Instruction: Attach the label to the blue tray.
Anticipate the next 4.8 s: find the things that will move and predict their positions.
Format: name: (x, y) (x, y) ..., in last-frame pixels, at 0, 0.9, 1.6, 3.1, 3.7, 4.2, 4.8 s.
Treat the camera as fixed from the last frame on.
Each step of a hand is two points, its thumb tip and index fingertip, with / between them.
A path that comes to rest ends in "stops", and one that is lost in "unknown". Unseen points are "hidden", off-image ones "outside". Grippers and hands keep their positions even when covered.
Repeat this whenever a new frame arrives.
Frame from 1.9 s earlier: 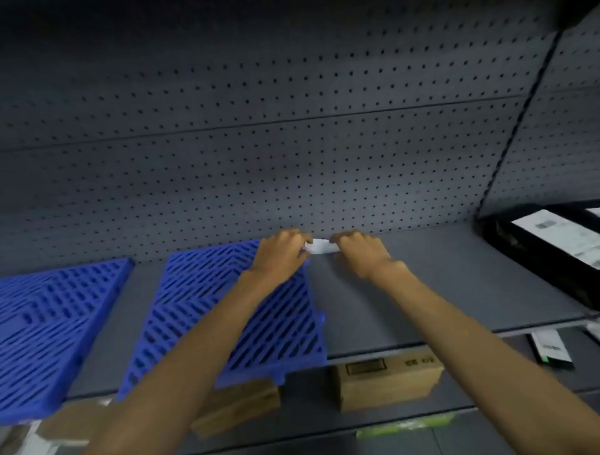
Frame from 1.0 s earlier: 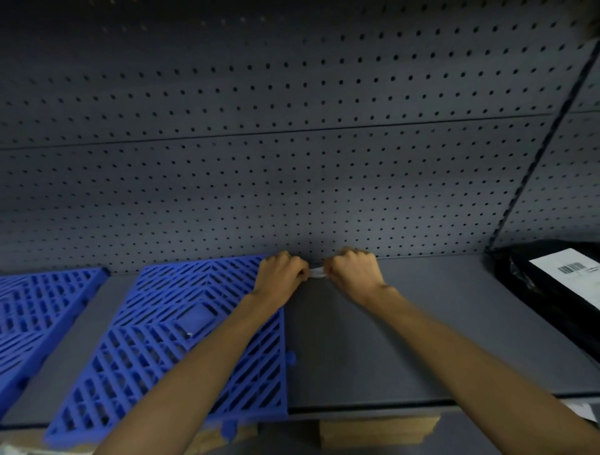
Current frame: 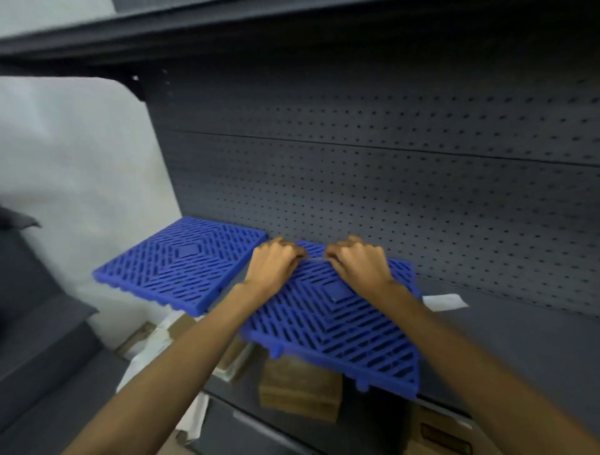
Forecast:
small white paper label: (332, 279) (143, 283) (148, 282) hidden hidden (144, 281) (144, 281)
small white paper label: (444, 302) (444, 302) (444, 302) (451, 304) (453, 299) (414, 290) (307, 334)
left hand: (300, 253)/(307, 250) (116, 291)/(122, 285) (127, 281)/(139, 271) (438, 307)/(444, 290) (437, 292)/(448, 286) (395, 280)/(403, 280) (287, 328)/(298, 326)
right hand: (328, 250)/(328, 251) (153, 287)/(154, 286) (163, 283)/(164, 275) (482, 308)/(461, 291) (480, 294)/(464, 284) (435, 289)/(427, 286) (325, 341)/(323, 335)

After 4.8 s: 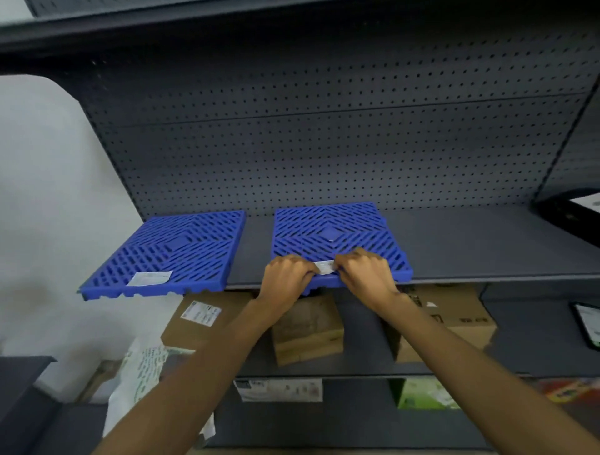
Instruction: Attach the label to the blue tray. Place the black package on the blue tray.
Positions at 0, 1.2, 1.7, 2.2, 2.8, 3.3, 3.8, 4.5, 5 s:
small white paper label: (324, 267) (337, 269) stops
black package with white shipping label: (579, 210) (579, 210) (579, 210) (579, 210) (593, 223) outside (570, 195) (318, 282) (151, 235)
black package with white shipping label: hidden outside outside outside outside outside outside (403, 200) (230, 179)
left hand: (311, 265)/(315, 265) (544, 317)/(532, 302) outside outside outside outside outside/(592, 197) (394, 314)/(299, 312) (202, 259)/(117, 252)
right hand: (342, 264)/(337, 263) outside outside outside outside outside outside (401, 260)/(398, 187) (237, 223)/(243, 170)

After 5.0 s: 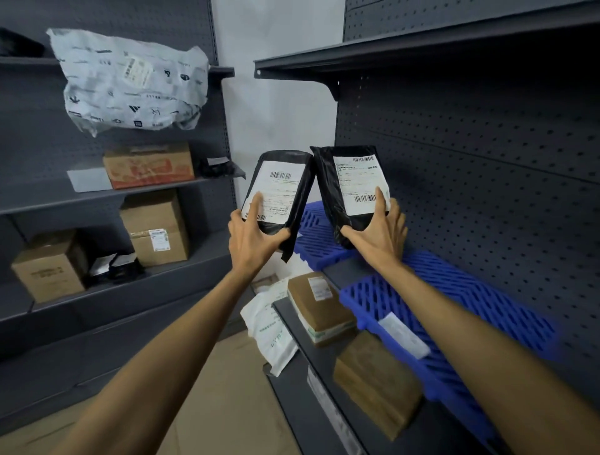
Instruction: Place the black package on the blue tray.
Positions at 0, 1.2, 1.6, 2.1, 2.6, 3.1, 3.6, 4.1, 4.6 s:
black package with white shipping label: (277, 195) (299, 203) (289, 199) (291, 204) stops
black package with white shipping label: (354, 189) (352, 221) stops
left hand: (288, 228)/(258, 194) (291, 212)/(292, 197) (285, 218)/(299, 209) (319, 318)/(337, 319) outside unknown
right hand: (342, 225)/(380, 189) (320, 227)/(350, 218) (327, 246)/(343, 231) (377, 421)/(395, 417) unknown

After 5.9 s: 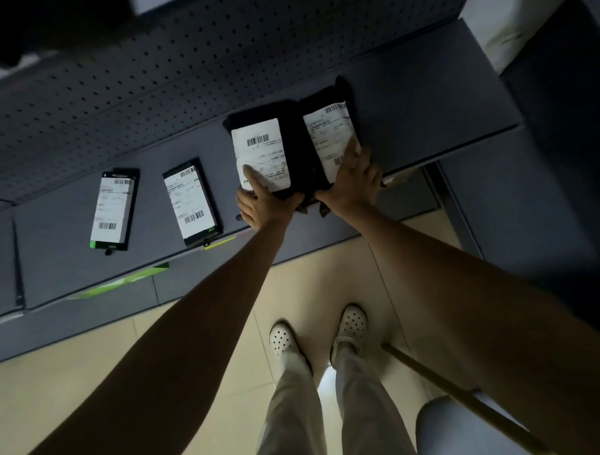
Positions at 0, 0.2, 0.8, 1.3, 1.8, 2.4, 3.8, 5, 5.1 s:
black package with white shipping label: (263, 158) (262, 178) (124, 363) outside hidden hidden hidden hidden hidden
black package with white shipping label: (331, 141) (330, 161) (221, 300) outside hidden hidden hidden hidden hidden
left hand: (301, 194)/(244, 171) (300, 213)/(244, 188) (165, 413)/(105, 383) outside unknown
right hand: (310, 194)/(356, 140) (308, 211)/(354, 157) (227, 360)/(260, 272) outside unknown

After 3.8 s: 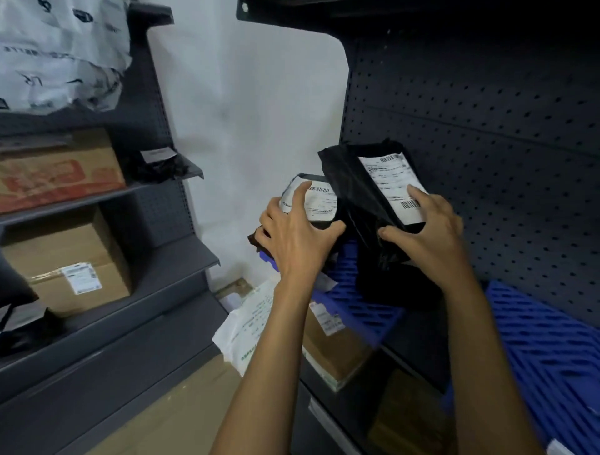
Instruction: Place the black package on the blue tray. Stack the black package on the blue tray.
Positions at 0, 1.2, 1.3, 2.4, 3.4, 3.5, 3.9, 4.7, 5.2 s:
black package with white shipping label: (311, 203) (323, 218) stops
black package with white shipping label: (380, 192) (401, 203) stops
left hand: (342, 219)/(310, 181) (309, 328)/(330, 296) (318, 349)/(342, 319) unknown
right hand: (382, 227)/(411, 183) (377, 349)/(401, 309) (390, 381)/(417, 343) unknown

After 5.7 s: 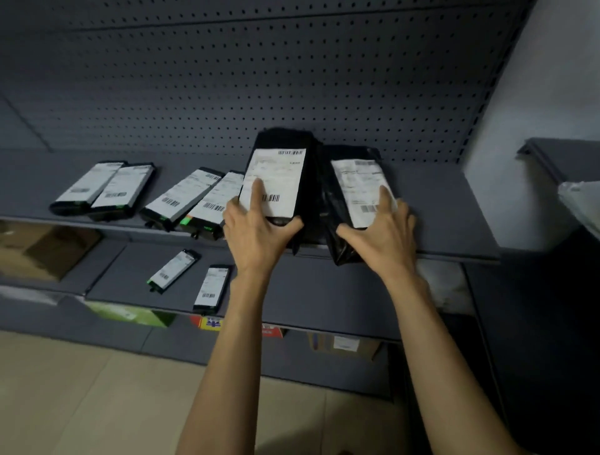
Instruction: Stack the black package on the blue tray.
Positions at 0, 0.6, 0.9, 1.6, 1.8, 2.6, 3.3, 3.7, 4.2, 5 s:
large black package with white shipping label: (277, 184) (49, 198) outside outside outside outside outside outside outside outside
large black package with white shipping label: (357, 195) (159, 170) outside outside outside outside outside outside outside outside
left hand: (301, 217)/(257, 181) (105, 240)/(7, 219) outside outside outside outside outside outside outside outside
right hand: (338, 226)/(385, 185) (160, 218)/(197, 151) outside outside outside outside outside outside outside outside

